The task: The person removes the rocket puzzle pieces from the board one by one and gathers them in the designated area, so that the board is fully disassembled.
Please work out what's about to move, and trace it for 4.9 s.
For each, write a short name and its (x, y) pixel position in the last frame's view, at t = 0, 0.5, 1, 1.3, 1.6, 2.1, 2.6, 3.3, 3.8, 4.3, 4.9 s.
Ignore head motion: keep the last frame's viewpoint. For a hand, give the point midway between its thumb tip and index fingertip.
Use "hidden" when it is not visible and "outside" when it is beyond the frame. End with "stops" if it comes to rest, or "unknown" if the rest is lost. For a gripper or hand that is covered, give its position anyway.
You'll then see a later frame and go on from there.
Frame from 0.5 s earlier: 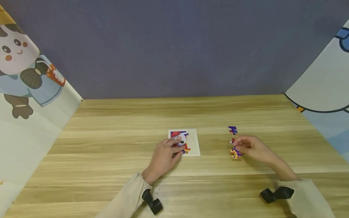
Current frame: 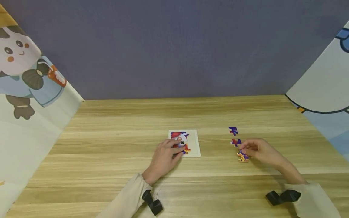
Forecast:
right hand: (245, 151) (244, 151) (244, 151) (244, 151) (245, 151) (241, 149) (232, 146) (217, 142) (209, 142) (199, 139) (192, 137)

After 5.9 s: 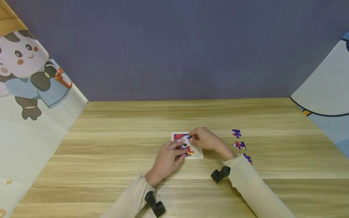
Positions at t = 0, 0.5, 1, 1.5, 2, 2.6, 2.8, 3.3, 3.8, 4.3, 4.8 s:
red, white and purple puzzle piece: (185, 136) (185, 136) (186, 136) (186, 135) (186, 136) (185, 135) (185, 136) (185, 135) (187, 135) (195, 135) (201, 135)
right hand: (190, 139) (191, 139) (191, 138) (191, 137) (191, 135) (191, 134) (190, 134) (190, 133) (193, 133) (201, 132) (207, 132)

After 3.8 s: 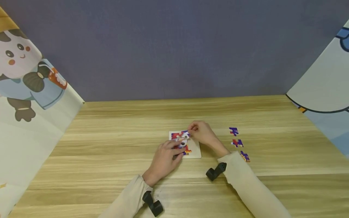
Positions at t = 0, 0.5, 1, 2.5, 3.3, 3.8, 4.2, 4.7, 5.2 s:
red, white and purple puzzle piece: (184, 134) (192, 134) (198, 134) (215, 130) stops
right hand: (190, 132) (198, 131) (204, 131) (222, 127) (221, 129) (221, 128) (220, 127) (214, 128) (206, 130)

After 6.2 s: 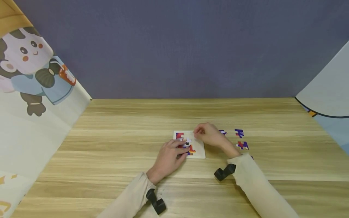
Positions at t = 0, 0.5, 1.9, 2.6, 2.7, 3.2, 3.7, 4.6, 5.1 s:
white center puzzle piece with black spot: (188, 142) (188, 142) (186, 141) (187, 142) (187, 141) (186, 141) (186, 141) (192, 141) (204, 140)
left hand: (190, 153) (191, 153) (185, 148) stops
right hand: (197, 135) (193, 137) (189, 142) (189, 143) (189, 142) (190, 140) (190, 137) (195, 137) (206, 136)

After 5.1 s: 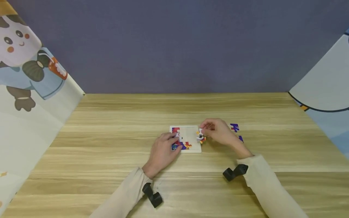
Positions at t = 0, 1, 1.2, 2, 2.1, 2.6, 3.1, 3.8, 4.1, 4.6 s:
white center puzzle piece with black spot: (201, 136) (220, 133) (220, 134) (220, 139) stops
right hand: (203, 131) (223, 128) (224, 130) (225, 135) (224, 135) (223, 135) (224, 135) (219, 135) (214, 135) (203, 137)

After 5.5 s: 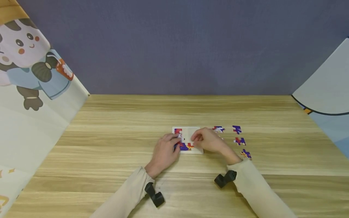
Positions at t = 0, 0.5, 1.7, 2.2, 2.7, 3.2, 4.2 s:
purple puzzle piece with orange flame: (187, 147) (187, 147) (186, 146) (186, 146) (185, 146) (186, 146) (194, 148)

